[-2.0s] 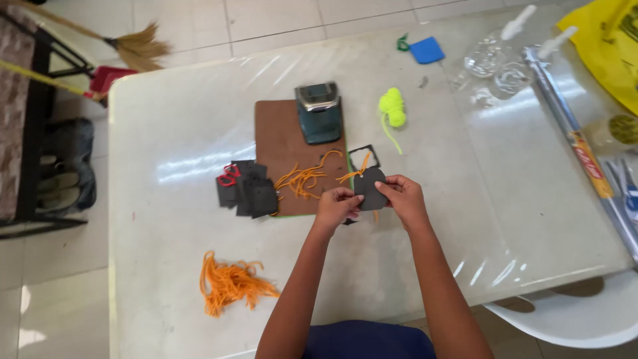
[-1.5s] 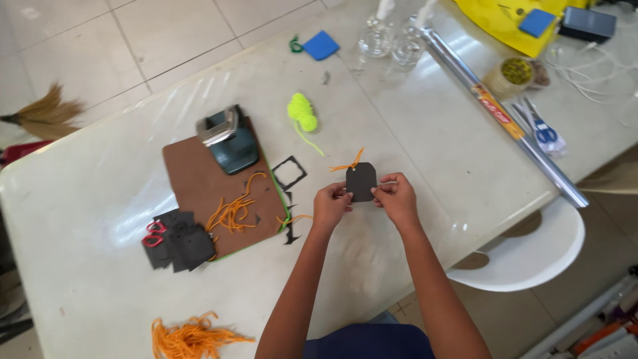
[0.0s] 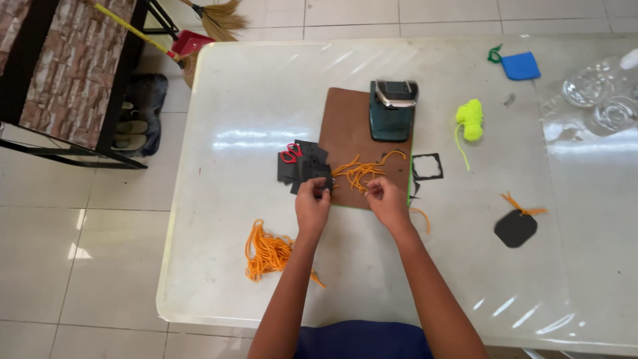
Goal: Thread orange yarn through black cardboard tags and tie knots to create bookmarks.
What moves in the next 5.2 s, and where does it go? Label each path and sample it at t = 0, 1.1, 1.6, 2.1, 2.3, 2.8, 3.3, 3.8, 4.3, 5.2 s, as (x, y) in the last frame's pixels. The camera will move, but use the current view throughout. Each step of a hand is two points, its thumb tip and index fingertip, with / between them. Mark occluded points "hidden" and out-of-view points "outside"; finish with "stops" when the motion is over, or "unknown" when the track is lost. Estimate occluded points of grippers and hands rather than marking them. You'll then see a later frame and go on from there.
orange yarn strand: (363, 170) (365, 176) (356, 172) (343, 184) (344, 184) (344, 185) (347, 182) (337, 189) (344, 186) (314, 173)
orange yarn strand: (356, 179) (353, 190) (337, 180) (346, 195) (347, 196) (347, 197) (348, 197) (337, 204) (343, 200) (344, 203)
left hand: (326, 191)/(323, 181) (344, 195)/(340, 194) (304, 168)/(303, 172) (341, 172)/(345, 171) (343, 171)/(347, 169) (346, 175)/(348, 169) (351, 177)/(350, 176) (347, 189)/(350, 191) (347, 180)/(351, 179) (278, 150)/(284, 148)
right hand: (367, 192)/(371, 186) (398, 167)/(392, 160) (418, 149)/(413, 144) (348, 181)/(349, 173) (348, 181)/(349, 174) (350, 181)/(351, 177) (352, 184)/(357, 181) (351, 192)/(346, 183) (348, 186)/(342, 171) (369, 197)/(369, 202)

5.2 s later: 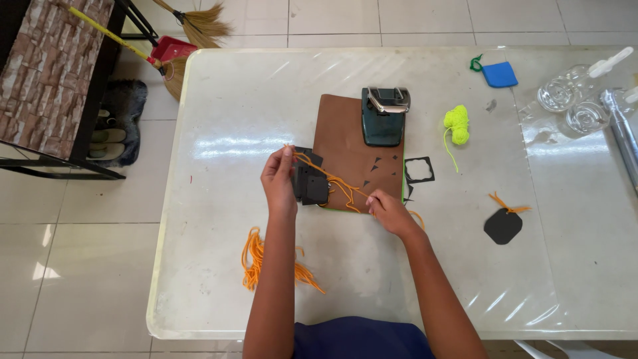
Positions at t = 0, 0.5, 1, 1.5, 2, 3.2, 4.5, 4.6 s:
orange yarn strand: (325, 173) (286, 170) (332, 155) (345, 169) (348, 191) (348, 200) (312, 194) (310, 194)
left hand: (287, 150)/(293, 148) (263, 144)/(271, 143) (331, 155)/(337, 157) (329, 152)/(337, 157) (306, 162)/(313, 164) (311, 186)/(321, 179) (277, 182)/(284, 180) (279, 182)/(286, 180)
right hand: (372, 199)/(371, 205) (373, 205)/(374, 206) (370, 177)/(360, 164) (353, 179)/(350, 194) (373, 192)/(368, 207) (371, 195)/(378, 207) (289, 155)/(293, 151) (284, 157)/(290, 152)

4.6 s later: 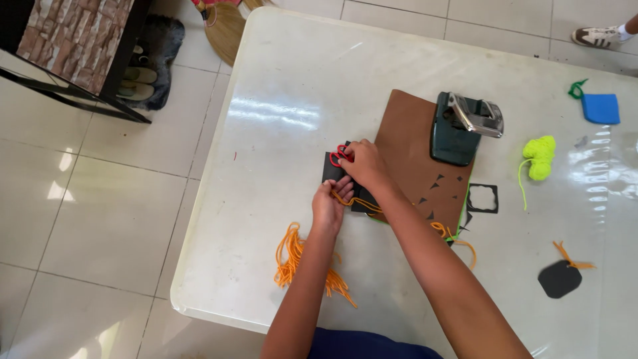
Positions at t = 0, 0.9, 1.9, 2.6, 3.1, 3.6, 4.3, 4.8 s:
red-handled scissors: (342, 157) (443, 146) (489, 226) (462, 244) (476, 253) (453, 251) (435, 253) (435, 251)
orange yarn strand: (357, 201) (362, 209) (491, 204) (421, 205) (427, 208) (423, 206) stops
left hand: (326, 181)/(335, 182) (331, 176)/(342, 179) (474, 160)/(481, 166) (397, 177)/(396, 178) (403, 182)/(403, 180) (402, 220)/(398, 204) (401, 210)/(394, 204) (402, 210)/(396, 204)
right hand: (342, 160)/(348, 154) (445, 143)/(455, 139) (496, 217)/(502, 212) (468, 257)/(476, 250) (468, 266)/(475, 256) (441, 260)/(436, 253) (428, 257)/(416, 253) (428, 258)/(416, 254)

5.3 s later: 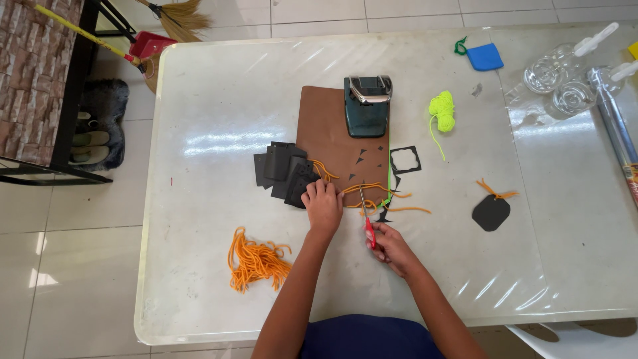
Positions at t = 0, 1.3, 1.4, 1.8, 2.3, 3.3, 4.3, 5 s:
red-handled scissors: (367, 220) (365, 219) (365, 218) (368, 215) (371, 216) (372, 209) (407, 198) (409, 198)
orange yarn strand: (359, 186) (358, 184) (357, 184) (356, 184) (355, 184) (354, 185) (343, 178) (343, 182)
left hand: (342, 194)/(336, 192) (341, 195)/(336, 193) (342, 196)/(336, 193) (341, 193)/(334, 193) (341, 193)/(334, 193) (341, 194)/(337, 193) (339, 174)/(343, 178) (335, 173)/(343, 175)
right hand: (369, 234)/(363, 230) (365, 227)/(362, 228) (366, 225)/(362, 226) (371, 225)/(366, 227) (375, 226)/(369, 228) (374, 220)/(367, 218) (418, 208)/(423, 201) (344, 199)/(354, 189)

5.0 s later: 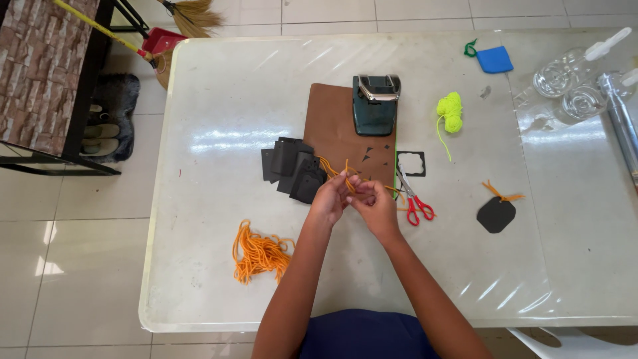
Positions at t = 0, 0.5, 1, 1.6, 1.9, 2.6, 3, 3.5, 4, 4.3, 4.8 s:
orange yarn strand: (349, 182) (347, 187) (351, 188) (356, 194) (367, 189) (361, 193) (360, 195) (360, 198) (361, 194) (363, 199) (363, 202)
left hand: (342, 172)/(350, 174) (336, 174)/(345, 176) (337, 173)/(341, 169) (341, 175)/(346, 179) (360, 181)/(374, 201) (354, 177)/(362, 181) (355, 176)/(363, 181) (346, 170)/(357, 175) (352, 171)/(360, 166) (363, 179)/(357, 168) (365, 182)/(361, 179)
right hand: (350, 198)/(360, 188) (354, 201)/(356, 197) (363, 203)/(364, 201) (372, 205)/(372, 202) (375, 198)/(377, 195) (372, 208)/(373, 206) (369, 210)/(371, 208) (374, 217)/(375, 216) (377, 217)/(378, 214) (374, 223)/(375, 220) (372, 229)/(377, 224)

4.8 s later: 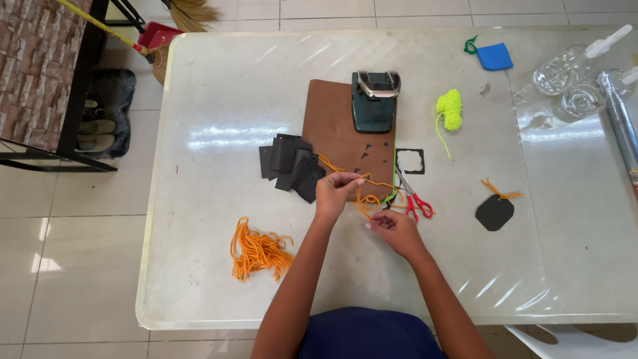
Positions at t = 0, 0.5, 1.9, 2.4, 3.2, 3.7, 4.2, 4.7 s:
red-handled scissors: (412, 196) (411, 195) (376, 206) (374, 207) stops
orange yarn strand: (360, 199) (355, 194) (345, 182) stops
left hand: (361, 180)/(358, 177) (361, 180)/(361, 178) (347, 173)/(344, 165) (352, 179)/(348, 164) (350, 184)/(348, 165) stops
right hand: (369, 227)/(373, 221) (412, 212)/(427, 202) (379, 213)/(373, 217) (376, 215)/(373, 216) (378, 223)/(373, 220) stops

